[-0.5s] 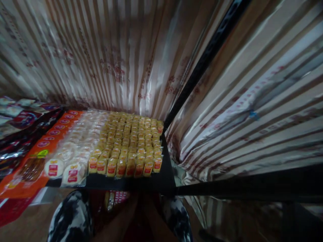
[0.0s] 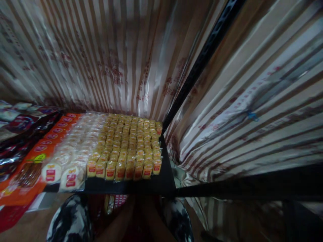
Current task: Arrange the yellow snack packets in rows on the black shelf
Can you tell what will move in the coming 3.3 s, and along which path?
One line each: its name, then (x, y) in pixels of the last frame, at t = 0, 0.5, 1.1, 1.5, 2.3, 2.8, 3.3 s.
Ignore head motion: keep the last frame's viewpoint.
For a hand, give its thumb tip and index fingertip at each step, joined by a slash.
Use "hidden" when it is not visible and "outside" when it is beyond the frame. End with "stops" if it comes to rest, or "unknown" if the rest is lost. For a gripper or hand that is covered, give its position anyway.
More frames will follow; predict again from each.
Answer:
yellow snack packet: hidden hidden (137, 209) (140, 206) (152, 180) (161, 150) (166, 132)

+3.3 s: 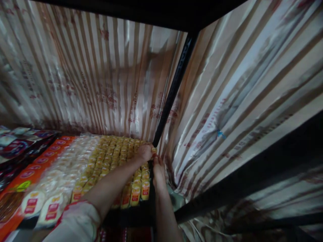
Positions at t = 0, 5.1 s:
left hand: (153, 152)/(154, 151) outside
right hand: (155, 157)/(153, 153) outside

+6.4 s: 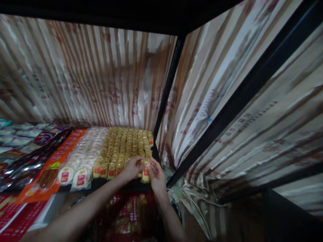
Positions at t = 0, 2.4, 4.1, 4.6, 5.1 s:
yellow snack packet: (146, 172) (154, 142) (152, 141) stops
left hand: (145, 164)/(146, 159) (153, 140)/(154, 139) unknown

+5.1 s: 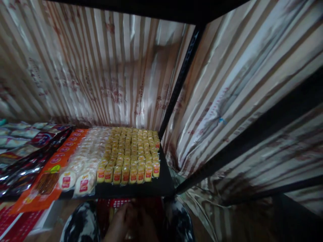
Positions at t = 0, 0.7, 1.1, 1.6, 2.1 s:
yellow snack packet: hidden (158, 159) (165, 140) (161, 145) (161, 146)
left hand: (131, 214)/(135, 207) (157, 157)/(159, 151) (165, 139)/(166, 133) (160, 145)/(161, 143) (160, 145)/(162, 144)

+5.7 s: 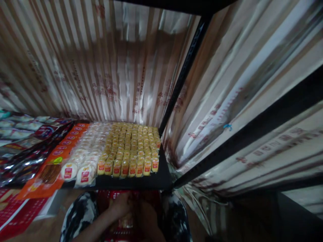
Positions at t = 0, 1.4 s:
left hand: (129, 205)/(133, 202) (165, 145)/(167, 140)
right hand: (137, 207)/(134, 208) (169, 157)/(168, 154)

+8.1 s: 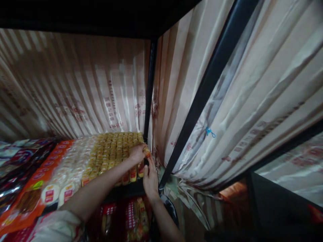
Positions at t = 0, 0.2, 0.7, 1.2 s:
right hand: (147, 166)/(148, 158) (148, 164)/(148, 158) (148, 163)/(147, 159) (147, 159)/(146, 158)

